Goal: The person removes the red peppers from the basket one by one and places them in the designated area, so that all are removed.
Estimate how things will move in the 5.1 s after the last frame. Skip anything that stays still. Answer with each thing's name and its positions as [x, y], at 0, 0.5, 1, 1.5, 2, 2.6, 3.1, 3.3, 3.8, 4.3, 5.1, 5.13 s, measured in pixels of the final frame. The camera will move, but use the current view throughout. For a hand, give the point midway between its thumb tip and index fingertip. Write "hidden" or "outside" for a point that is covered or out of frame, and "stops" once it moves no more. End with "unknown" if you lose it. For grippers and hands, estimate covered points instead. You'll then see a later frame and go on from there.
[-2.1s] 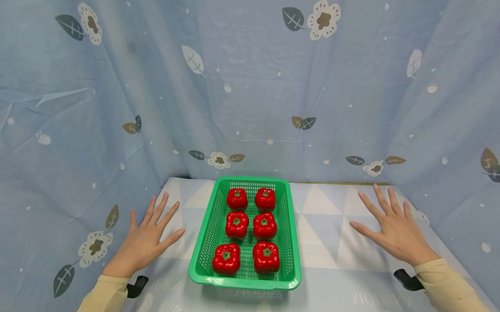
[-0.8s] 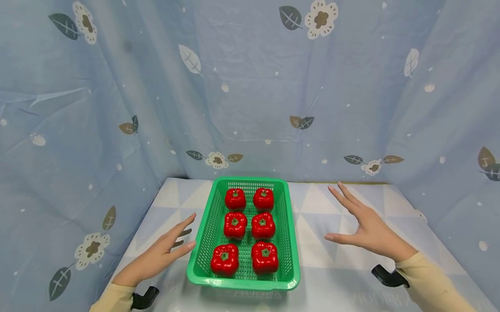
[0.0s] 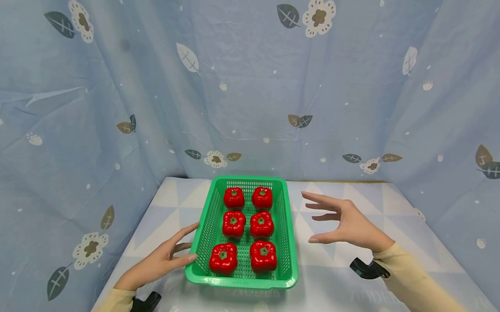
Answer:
right hand: [305, 216] [289, 219] [276, 224] [266, 230] [259, 237] [255, 245] [253, 252] [253, 255] [255, 259] [255, 260] [257, 250] [257, 250]

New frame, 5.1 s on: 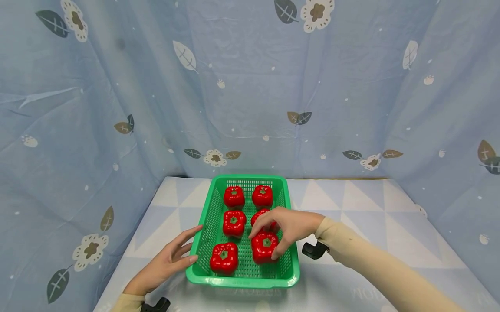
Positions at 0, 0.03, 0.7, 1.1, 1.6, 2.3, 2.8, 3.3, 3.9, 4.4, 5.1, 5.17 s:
red bell pepper: [265, 248] [265, 247] [268, 223] [279, 202] [298, 183] [311, 187] [311, 193] [310, 199] stops
right hand: [258, 250] [258, 249] [264, 224] [275, 202] [294, 182] [307, 183] [306, 190] [304, 195] [304, 195] [304, 194] [306, 191] [307, 190]

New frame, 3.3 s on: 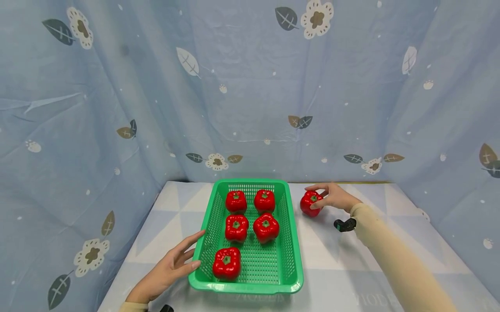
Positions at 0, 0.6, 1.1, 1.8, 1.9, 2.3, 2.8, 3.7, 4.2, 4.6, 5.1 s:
right hand: [306, 198] [306, 198] [306, 198] [307, 194] [308, 194] [315, 184] [304, 179] [269, 202] [261, 212] [260, 218] [257, 226]

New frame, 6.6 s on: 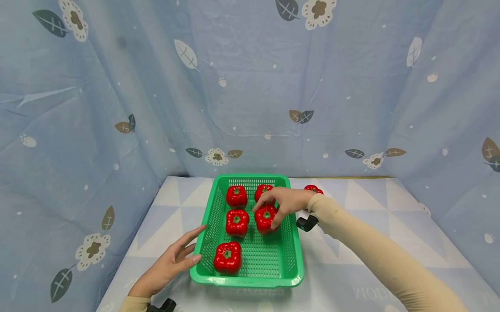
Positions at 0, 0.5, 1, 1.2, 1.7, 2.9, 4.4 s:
red bell pepper: [266, 218] [268, 211] [279, 194] [285, 188] [307, 181] [338, 187] [338, 202]
right hand: [259, 221] [262, 213] [272, 193] [279, 187] [301, 178] [334, 181] [334, 197]

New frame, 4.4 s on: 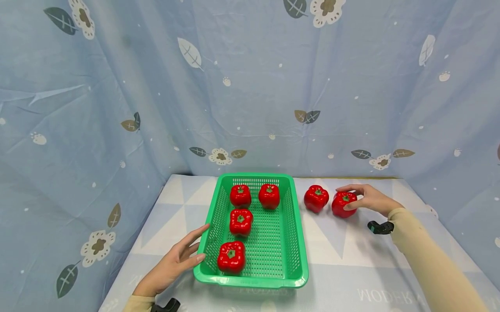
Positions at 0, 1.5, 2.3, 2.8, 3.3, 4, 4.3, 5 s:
right hand: [339, 199] [336, 198] [333, 186] [321, 178] [300, 174] [277, 177] [272, 178] [263, 187]

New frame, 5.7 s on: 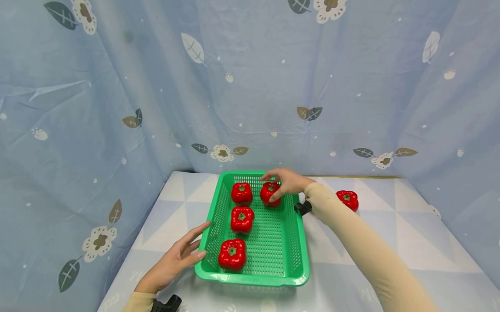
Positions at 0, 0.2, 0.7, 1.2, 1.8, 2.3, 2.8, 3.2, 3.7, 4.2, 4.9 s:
red bell pepper: [271, 194] [271, 194] [270, 195] [269, 196] [267, 195] [269, 192] [278, 185] [289, 181] [307, 178] [331, 176] [365, 181]
right hand: [263, 191] [263, 191] [265, 194] [264, 195] [263, 193] [264, 190] [273, 182] [284, 179] [303, 176] [327, 173] [364, 176]

